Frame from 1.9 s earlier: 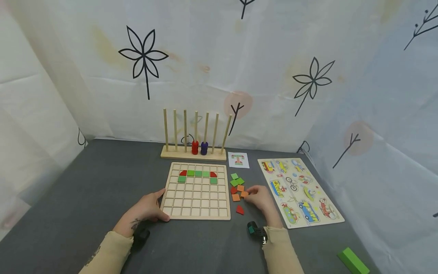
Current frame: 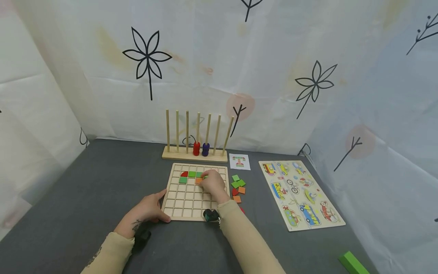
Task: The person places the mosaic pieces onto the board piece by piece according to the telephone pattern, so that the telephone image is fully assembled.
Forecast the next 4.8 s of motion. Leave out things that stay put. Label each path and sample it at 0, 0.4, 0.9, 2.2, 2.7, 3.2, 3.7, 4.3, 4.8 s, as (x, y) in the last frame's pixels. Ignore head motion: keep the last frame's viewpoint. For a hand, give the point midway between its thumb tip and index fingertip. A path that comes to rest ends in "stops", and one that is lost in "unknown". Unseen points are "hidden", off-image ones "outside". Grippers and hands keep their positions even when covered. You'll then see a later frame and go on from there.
orange square tile: (242, 190) (241, 190) (241, 189) (231, 179) (206, 181) (200, 187) stops
right hand: (199, 181) (218, 174) (243, 186) (230, 182) (205, 181) (198, 187) (196, 187) (223, 180) (239, 197)

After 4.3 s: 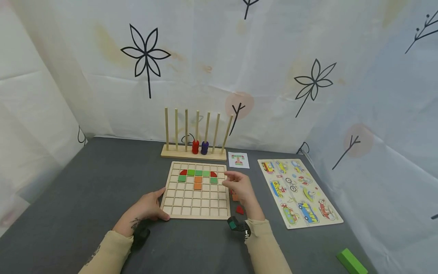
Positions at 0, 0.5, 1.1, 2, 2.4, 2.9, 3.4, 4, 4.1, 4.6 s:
orange square tile: (235, 198) (235, 198) (235, 197) (217, 181) (200, 189) (198, 194) stops
right hand: (222, 179) (238, 195) (237, 200) (216, 184) (199, 191) (196, 194) (196, 194) (204, 191) (209, 190) (234, 206)

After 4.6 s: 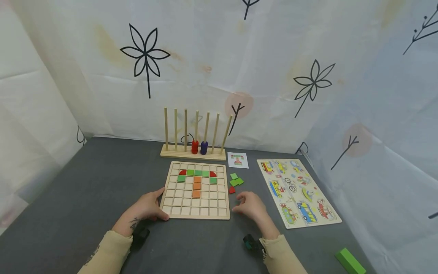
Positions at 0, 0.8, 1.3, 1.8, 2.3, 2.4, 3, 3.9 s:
red quarter-circle tile: (238, 205) (237, 199) (219, 185) (205, 190) (204, 194) stops
right hand: (233, 206) (233, 202) (215, 187) (205, 192) (203, 196) (203, 196) (215, 184) (234, 195)

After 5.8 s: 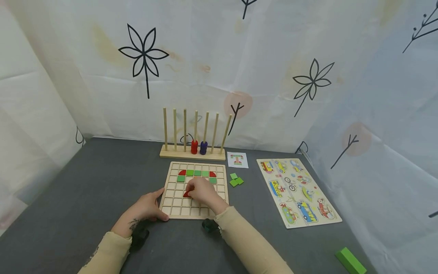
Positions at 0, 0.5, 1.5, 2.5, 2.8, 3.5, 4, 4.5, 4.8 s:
green square tile: (239, 180) (239, 180) (240, 181) (231, 182) (213, 194) (204, 201) stops
right hand: (185, 194) (188, 188) (240, 181) (230, 185) (211, 196) (204, 203) (223, 182) (230, 184) (233, 187)

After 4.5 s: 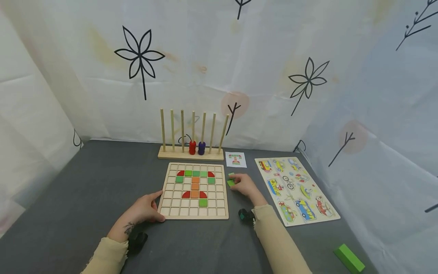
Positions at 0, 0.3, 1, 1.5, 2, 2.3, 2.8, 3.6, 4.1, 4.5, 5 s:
green square tile: (231, 183) (232, 184) (213, 180) (195, 195) (194, 201) (194, 202) (194, 202) (194, 202) (194, 202) (194, 202) hidden
light green square tile: (231, 175) (231, 175) (231, 175) (231, 175) (231, 175) (231, 175) (231, 175) (233, 175) (222, 170) (198, 182) (186, 200)
right hand: (228, 184) (231, 186) (214, 183) (193, 196) (191, 202) (194, 195) (229, 175) (232, 177) (220, 172) (197, 184) (184, 201)

